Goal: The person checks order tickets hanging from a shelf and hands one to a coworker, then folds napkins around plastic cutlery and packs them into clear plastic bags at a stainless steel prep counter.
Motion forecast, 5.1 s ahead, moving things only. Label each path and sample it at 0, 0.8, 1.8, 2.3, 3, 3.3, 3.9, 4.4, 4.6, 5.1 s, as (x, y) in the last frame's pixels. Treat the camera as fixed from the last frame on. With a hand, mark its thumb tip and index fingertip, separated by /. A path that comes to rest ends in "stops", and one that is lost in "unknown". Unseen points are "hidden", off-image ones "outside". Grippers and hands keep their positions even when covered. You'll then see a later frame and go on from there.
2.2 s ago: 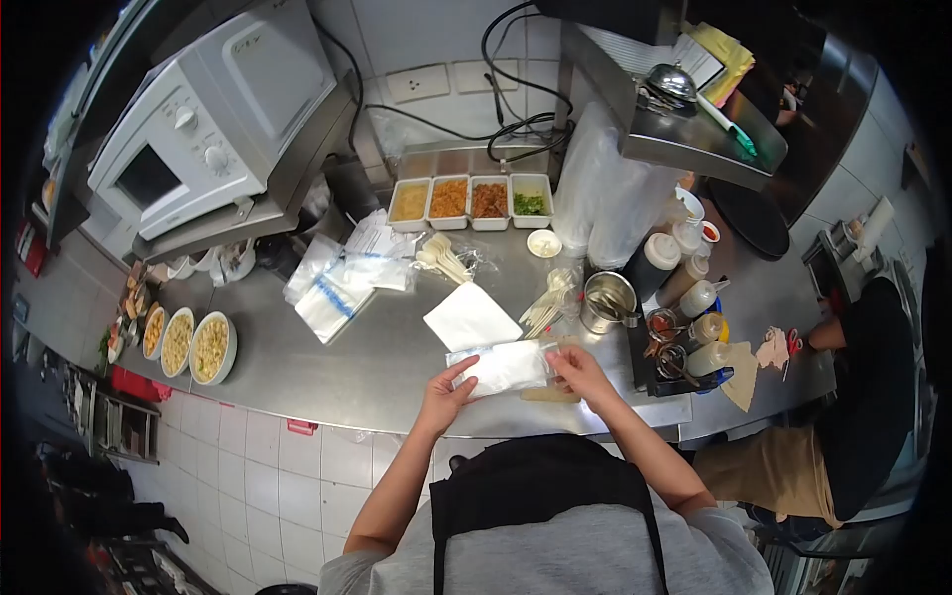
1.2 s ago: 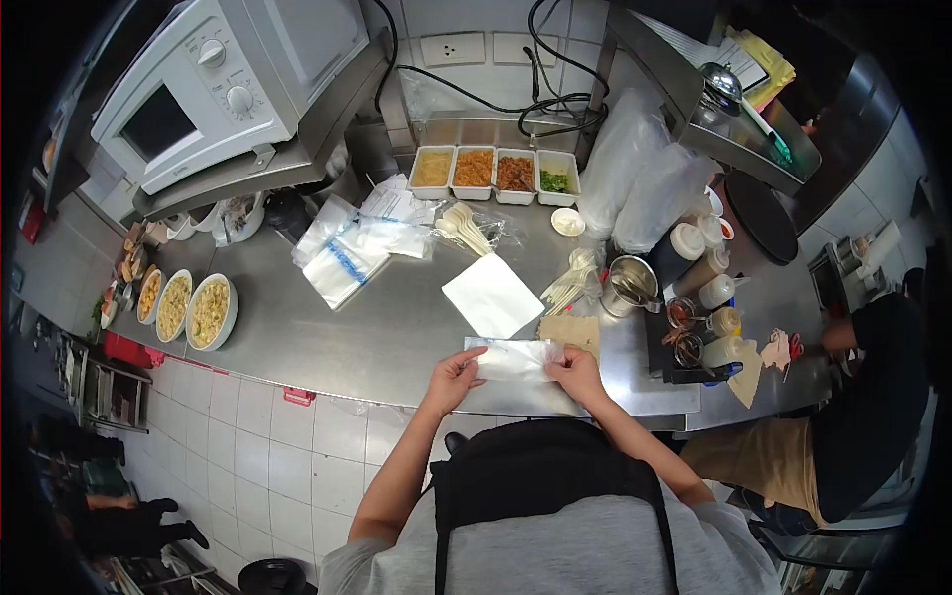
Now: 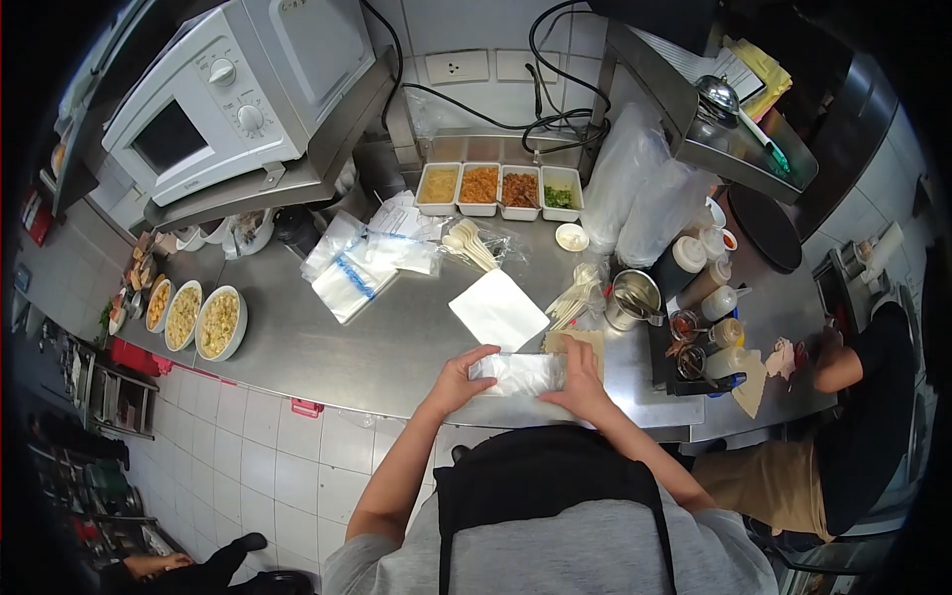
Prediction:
clear plastic bag with napkin-wrapped cutlery: (518, 373) (546, 366) (580, 334) (587, 309) (427, 255) (382, 256) (360, 264) (378, 308) (374, 308) (371, 296)
left hand: (495, 382)/(499, 351) (529, 377)/(538, 357) (557, 354)/(552, 327) (570, 335)/(560, 307) (408, 292)/(396, 267) (358, 294)/(346, 272) (358, 293)/(319, 254) (367, 296)/(367, 295) (365, 296)/(365, 295) (345, 285)/(348, 285)
right hand: (545, 385)/(562, 344) (551, 371)/(557, 351) (747, 367)/(743, 372) (732, 395)/(733, 399) (439, 289)/(454, 274) (376, 280)/(399, 272) (394, 283)/(402, 281) (380, 292)/(381, 288) (375, 294)/(371, 286) (436, 324)/(441, 322)

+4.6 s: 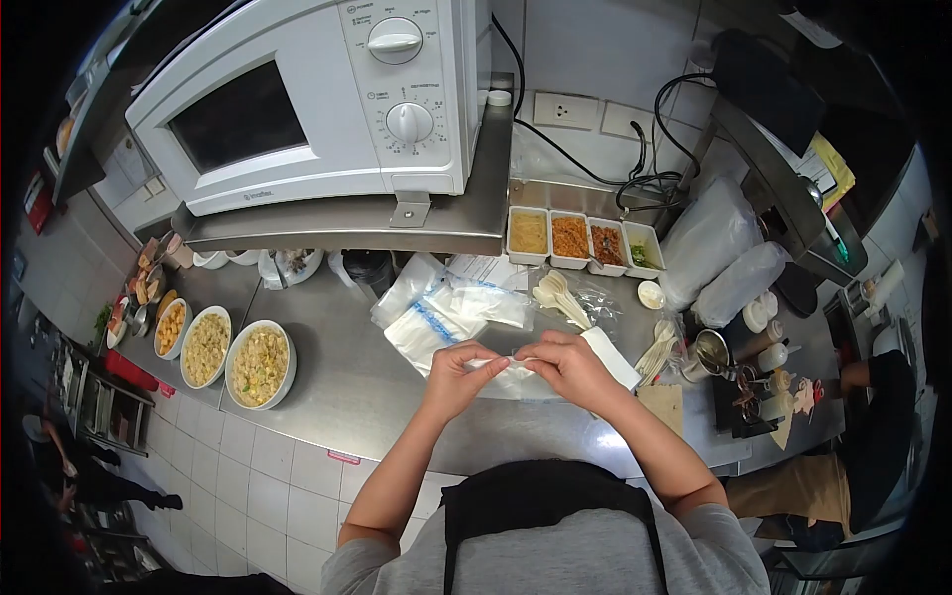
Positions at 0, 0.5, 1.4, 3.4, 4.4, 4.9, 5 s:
clear plastic bag with napkin-wrapped cutlery: (509, 376) (474, 353) (493, 309) stops
white printed order ticket: hidden hidden hidden outside (470, 513) outside outside
white printed order ticket: hidden hidden hidden hidden (525, 468) outside outside
left hand: (505, 364)/(501, 362) (448, 341)/(448, 340) (491, 351)/(472, 330) unknown
right hand: (529, 367)/(523, 356) (564, 390)/(564, 386) (796, 59)/(798, 53) outside (536, 468)/(502, 454) (492, 584)/(481, 583) outside

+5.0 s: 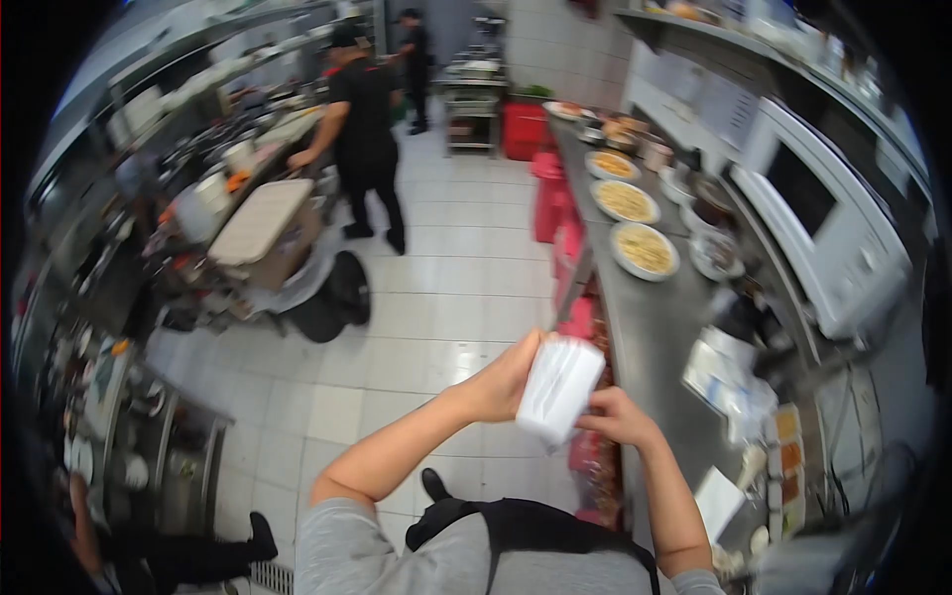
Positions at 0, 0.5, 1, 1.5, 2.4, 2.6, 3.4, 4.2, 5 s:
white printed order ticket: (559, 387) (350, 303) (289, 267) (200, 368) (58, 295) (39, 307) (34, 318) hidden hidden
white printed order ticket: (521, 333) (366, 275) (301, 246) (297, 312) (249, 293) hidden hidden (275, 284) (327, 282)
left hand: (551, 403)/(543, 367) (353, 330)/(332, 308) (279, 277)/(285, 273) (198, 374)/(201, 372) (62, 300)/(57, 297) (43, 313)/(40, 313) (38, 323)/(33, 321) (264, 284)/(273, 291) (323, 277)/(330, 279)
right hand: (575, 423)/(569, 415) (359, 291)/(356, 297) (291, 266)/(301, 268) (297, 321)/(303, 320) (249, 296)/(254, 294) (245, 305)/(252, 303) (236, 317)/(244, 315) (275, 281)/(275, 285) (345, 275)/(347, 278)

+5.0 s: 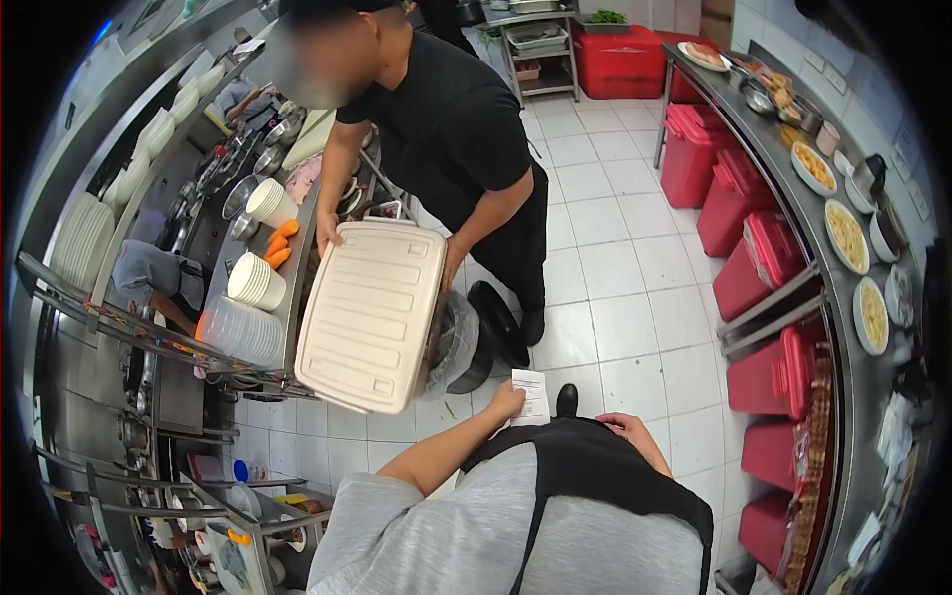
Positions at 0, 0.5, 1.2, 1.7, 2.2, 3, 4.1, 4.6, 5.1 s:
white printed order ticket: (528, 396) (581, 311) (599, 273) (566, 266) (453, 249) (318, 313) hidden hidden hidden
left hand: (521, 392)/(526, 386) (573, 311)/(571, 285) (590, 274)/(590, 267) (560, 266)/(554, 263) (450, 254)/(434, 254) (319, 315)/(303, 323) (371, 168)/(367, 167) (691, 306)/(696, 307) (716, 350)/(707, 345)
right hand: (602, 426)/(597, 421) (625, 346)/(621, 345) unknown

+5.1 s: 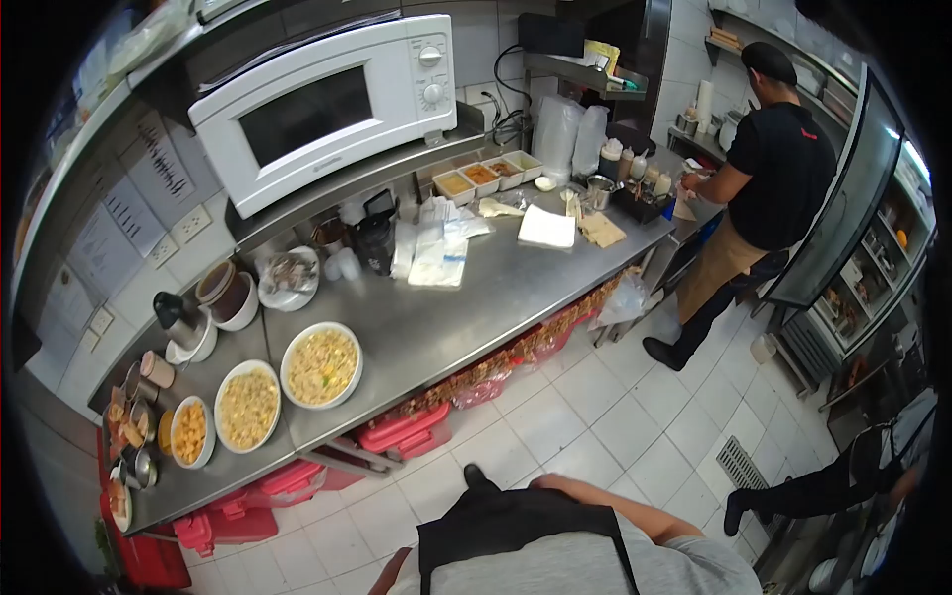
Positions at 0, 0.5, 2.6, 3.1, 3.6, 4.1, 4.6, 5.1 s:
cream plastic fork: hidden hidden hidden hidden (513, 236) (512, 243) (518, 241) (517, 261)
left hand: (426, 544)/(424, 551) (529, 338)/(521, 353) (562, 254)/(562, 248) (552, 230)/(553, 234) (485, 232)/(502, 224) (504, 235)/(511, 239) (512, 228)/(513, 231) (506, 247)/(499, 243)
right hand: (536, 497)/(532, 491) (557, 330)/(555, 326) (576, 223)/(577, 218) (601, 197)/(606, 202) (546, 241)/(548, 245) (523, 206)/(523, 207) (523, 206)/(524, 206) (536, 193)/(536, 191)

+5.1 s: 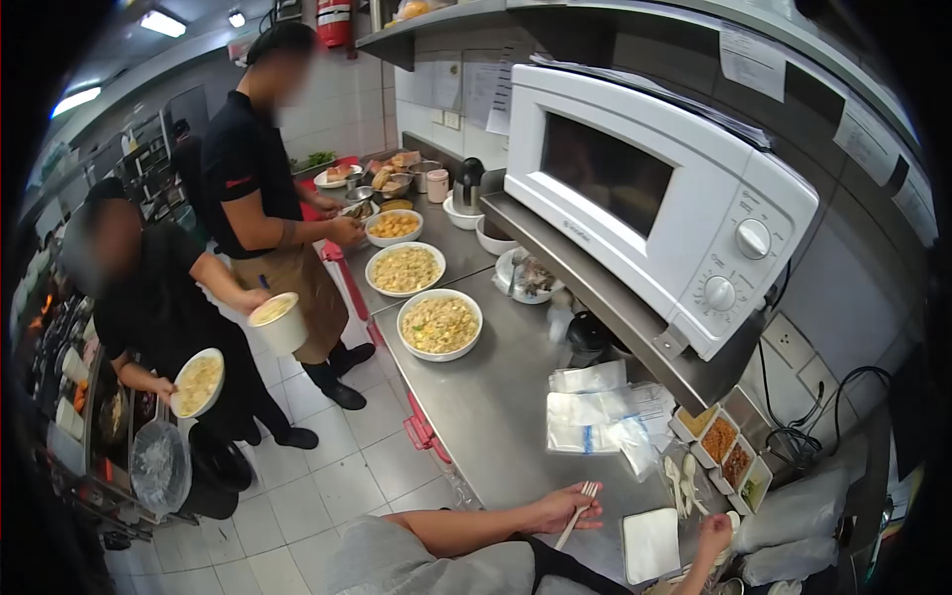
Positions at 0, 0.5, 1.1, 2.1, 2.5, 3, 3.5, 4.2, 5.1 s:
cream plastic fork: (577, 513) (595, 505) (624, 527) (655, 530) (665, 532) (680, 532) (662, 520) (647, 526) (640, 537)
cream plastic spoon: hidden (634, 496) (626, 523) (655, 530) (667, 531) (682, 532) (662, 521) (647, 527) (640, 537)
stack of white paper napkins: (650, 544) (650, 544) (650, 544) (646, 530) (628, 541) (630, 520) (625, 529) (620, 533) (614, 542)
left hand: (594, 496)/(603, 488) (601, 468)/(614, 461) (641, 505)/(649, 490) (621, 561)/(636, 553) (620, 562)/(618, 558) (640, 555)/(643, 537) (612, 552)/(617, 543) (607, 555)/(607, 547) (614, 545)/(612, 542)
right hand: (709, 520)/(712, 518) (654, 524)/(659, 527) (609, 546)/(615, 532) (647, 544)/(639, 540) (657, 549)/(652, 539) (671, 548)/(668, 537) (653, 541)/(649, 530) (639, 544)/(634, 536) (639, 551)/(635, 542)

